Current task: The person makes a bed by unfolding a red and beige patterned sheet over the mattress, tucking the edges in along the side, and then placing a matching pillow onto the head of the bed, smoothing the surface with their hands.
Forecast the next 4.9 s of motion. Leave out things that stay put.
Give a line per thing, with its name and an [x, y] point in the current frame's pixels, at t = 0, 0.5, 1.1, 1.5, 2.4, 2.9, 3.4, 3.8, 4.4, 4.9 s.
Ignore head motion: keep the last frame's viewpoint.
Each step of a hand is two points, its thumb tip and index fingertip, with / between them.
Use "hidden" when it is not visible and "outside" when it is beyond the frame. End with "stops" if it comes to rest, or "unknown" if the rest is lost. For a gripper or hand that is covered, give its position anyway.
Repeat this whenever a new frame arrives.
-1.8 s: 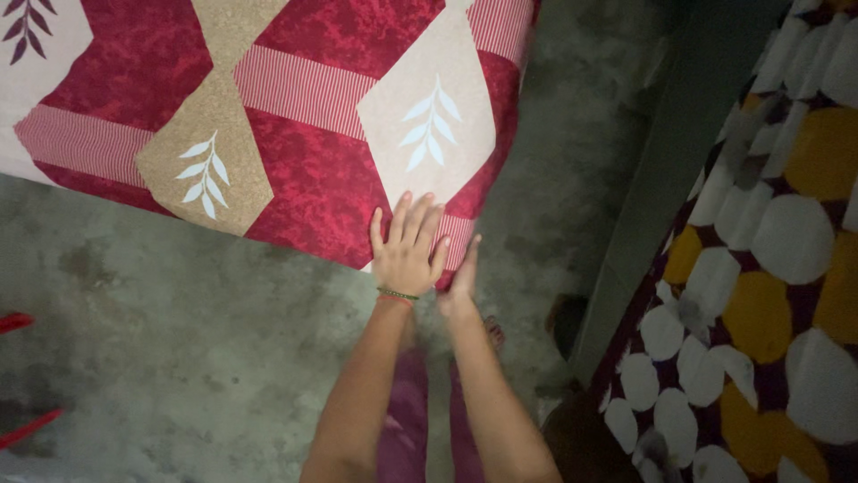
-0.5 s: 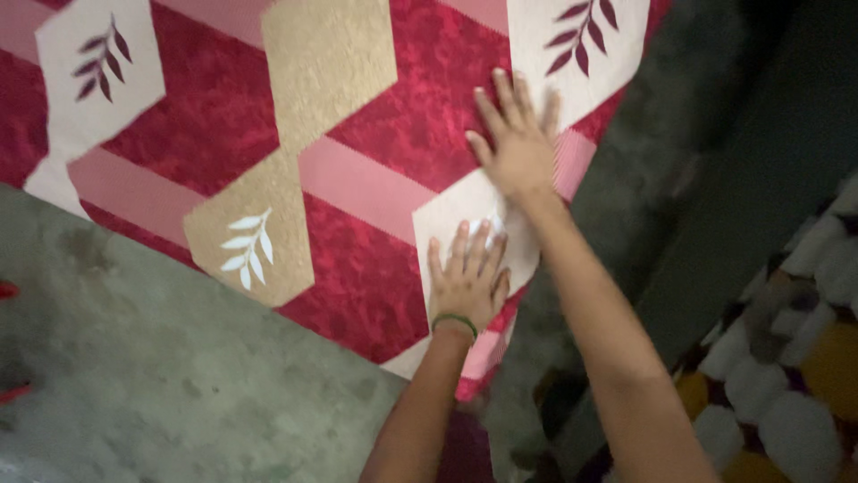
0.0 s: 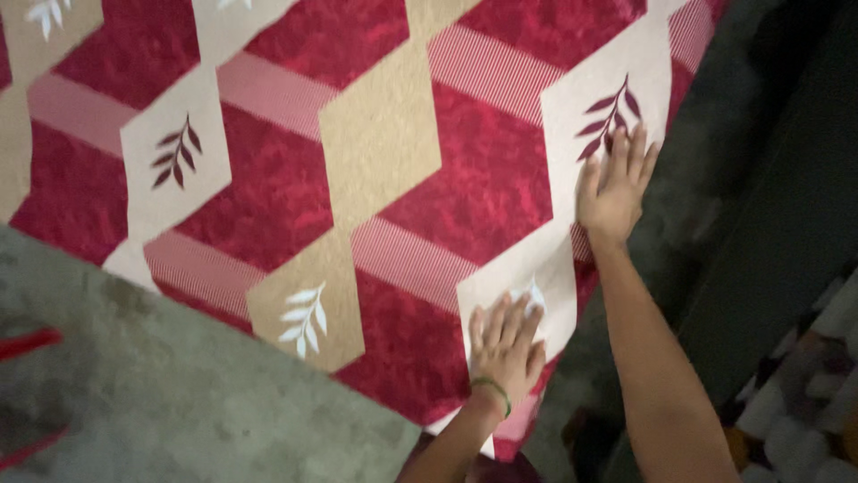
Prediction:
left hand: [541, 339]/[537, 302] [519, 250]/[524, 217] [348, 283]/[343, 246] [352, 241]/[352, 216] [375, 288]/[377, 253] [371, 308]/[371, 275] [398, 251]/[399, 213] [407, 215]/[417, 181] [380, 304]/[385, 269] [350, 299]/[340, 261]
right hand: [591, 157]/[619, 127] [531, 258]/[560, 236] [389, 157]/[400, 124] [413, 139]/[440, 109] [495, 98]/[528, 89] [474, 91]/[500, 79] [442, 235]/[466, 223] [451, 247]/[478, 235] [419, 267]/[447, 237] [396, 333]/[415, 298]

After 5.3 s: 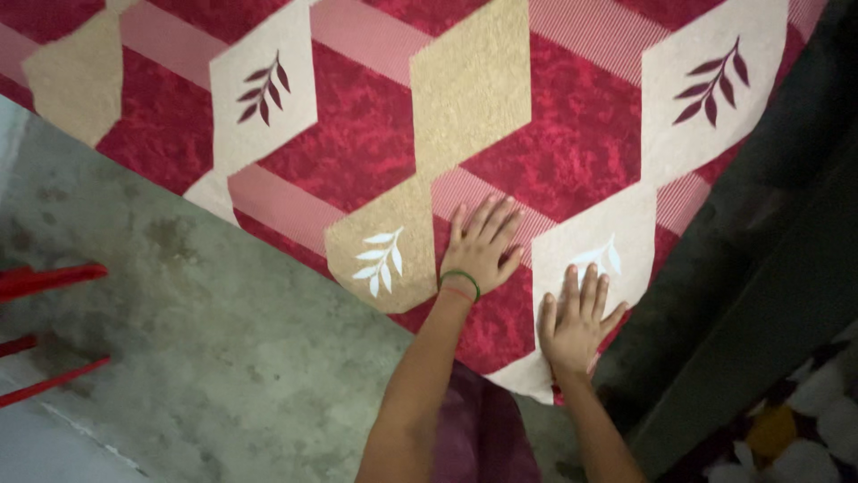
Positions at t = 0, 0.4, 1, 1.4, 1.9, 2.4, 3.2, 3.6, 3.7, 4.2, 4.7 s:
left hand: [518, 250]/[518, 211] [485, 218]/[486, 179] [488, 114]/[509, 79] [582, 99]/[617, 70] [775, 114]/[851, 101] [822, 263]/outside outside outside outside outside outside
right hand: [548, 297]/[572, 267] [514, 257]/[538, 230] [494, 121]/[512, 87] [582, 105]/[617, 75] [781, 122]/[856, 105] [826, 278]/outside outside outside outside outside outside

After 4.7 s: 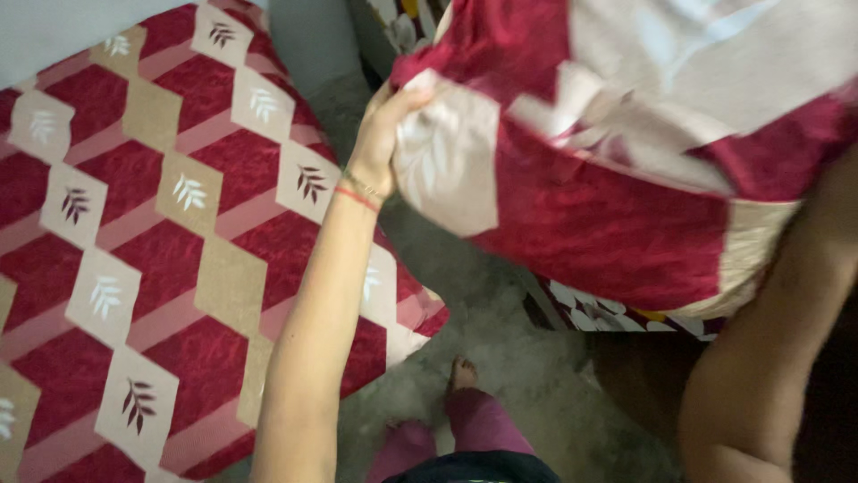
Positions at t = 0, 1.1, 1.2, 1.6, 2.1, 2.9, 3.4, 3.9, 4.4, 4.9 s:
red and beige patterned pillow: [643, 114] [246, 254] [224, 255] [199, 262] [189, 256] [161, 278] [132, 295] [163, 297] [83, 269] [95, 276]
left hand: [419, 97]/[428, 90] [225, 311]/[239, 328] [211, 316]/[224, 339] [164, 327]/[181, 344] [145, 323]/[162, 350] [117, 341]/[135, 345] [95, 352]/[116, 354] [125, 353]/[133, 369] [150, 331]/[118, 316] [124, 348]/[92, 344]
right hand: [853, 119]/[843, 135] [276, 207]/[275, 200] [258, 201]/[262, 194] [256, 197]/[262, 195] [237, 193]/[249, 192] [221, 207]/[235, 209] [191, 227]/[209, 230] [229, 239]/[243, 241] [212, 274]/[212, 243] [190, 271]/[194, 240]

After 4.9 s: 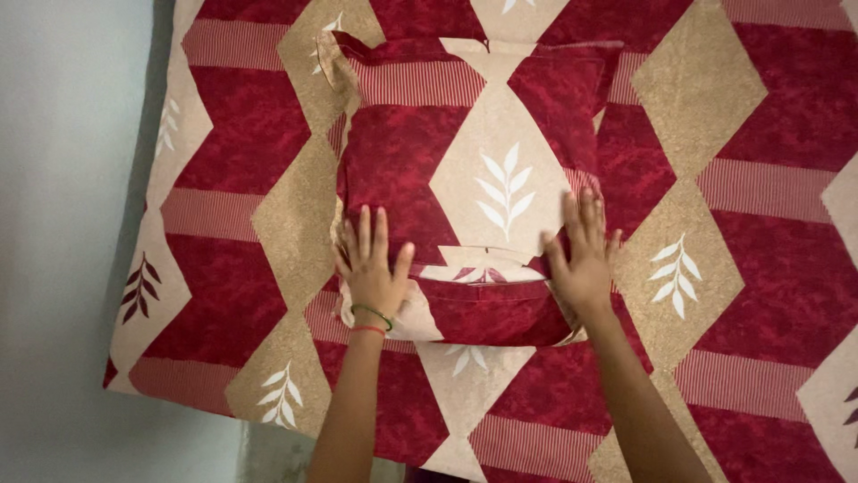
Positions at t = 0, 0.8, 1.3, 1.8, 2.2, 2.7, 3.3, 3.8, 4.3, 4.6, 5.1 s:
red and beige patterned pillow: [472, 188] [475, 178] [458, 115] [377, 83] [397, 172] [419, 192] [400, 189] [400, 189] [407, 175] [394, 163] [393, 167]
left hand: [417, 248]/[387, 210] [389, 145]/[360, 140] [338, 103]/[292, 101] [264, 141]/[260, 133] [268, 283]/[295, 261] [381, 277]/[359, 243] [400, 244]/[392, 211] [393, 252]/[383, 216] [315, 140]/[279, 125] [305, 100]/[275, 102] [314, 101]/[276, 98]
right hand: [543, 235]/[569, 193] [568, 158]/[582, 171] [570, 85]/[619, 75] [522, 121]/[523, 96] [513, 234]/[541, 208] [491, 268]/[511, 233] [409, 199]/[407, 159] [466, 108]/[500, 78] [506, 112]/[540, 118] [483, 92]/[511, 105] [484, 107]/[515, 119]

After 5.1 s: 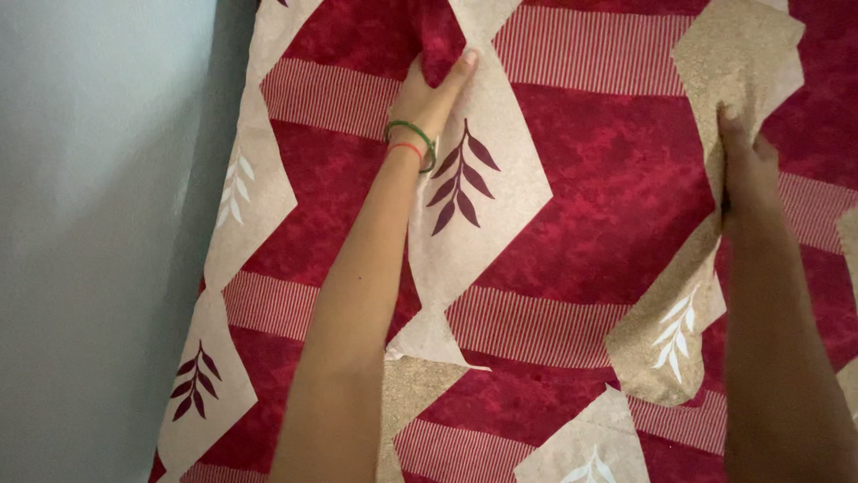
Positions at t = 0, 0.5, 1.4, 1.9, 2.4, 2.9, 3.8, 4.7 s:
red and beige patterned pillow: [583, 174] [590, 197] [540, 177] [442, 178] [443, 184] [399, 182] [831, 356] [831, 356]
left hand: [476, 58]/[411, 41] [604, 119]/[600, 55] [428, 67]/[370, 45] [335, 61]/[297, 58] [444, 107]/[419, 91] [320, 225]/[264, 183] [407, 300]/[378, 254] [393, 359]/[353, 327]
right hand: [726, 104]/[735, 119] [655, 121]/[699, 70] [670, 86]/[697, 59] [566, 92]/[614, 82] [555, 150]/[612, 105] [458, 273]/[517, 214] [473, 372]/[511, 328] [549, 449]/[572, 401]

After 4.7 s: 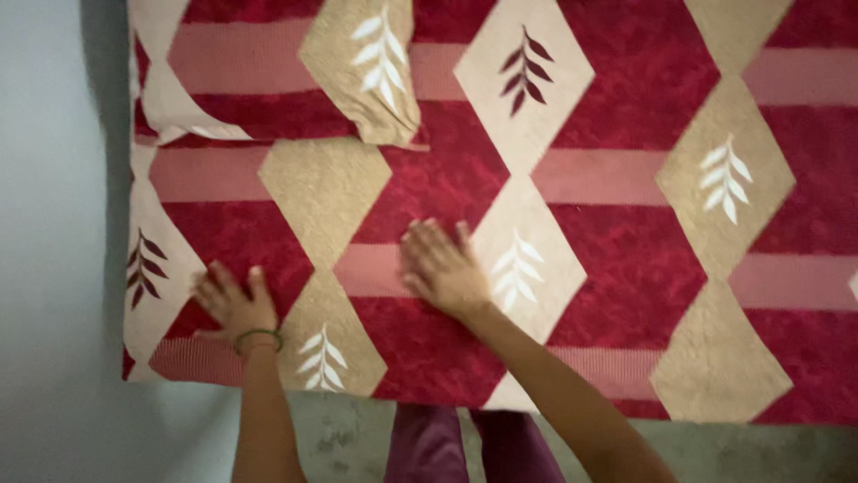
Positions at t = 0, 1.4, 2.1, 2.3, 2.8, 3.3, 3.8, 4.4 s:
red and beige patterned bed sheet: [536, 228] [536, 228] [496, 193] [495, 196] [508, 199] [522, 209] [535, 214] [533, 227]
left hand: [261, 268]/[216, 259] [378, 262]/[351, 238] [251, 292]/[278, 279] [259, 289]/[271, 283] [298, 283]/[272, 277] [379, 315]/[383, 293] [370, 310]/[380, 295] [338, 318]/[338, 311]
right hand: [408, 273]/[414, 231] [483, 277]/[474, 226] [423, 345]/[416, 304] [421, 337]/[420, 315] [404, 343]/[407, 319] [421, 316]/[409, 304] [471, 321]/[466, 302] [464, 373]/[448, 356]

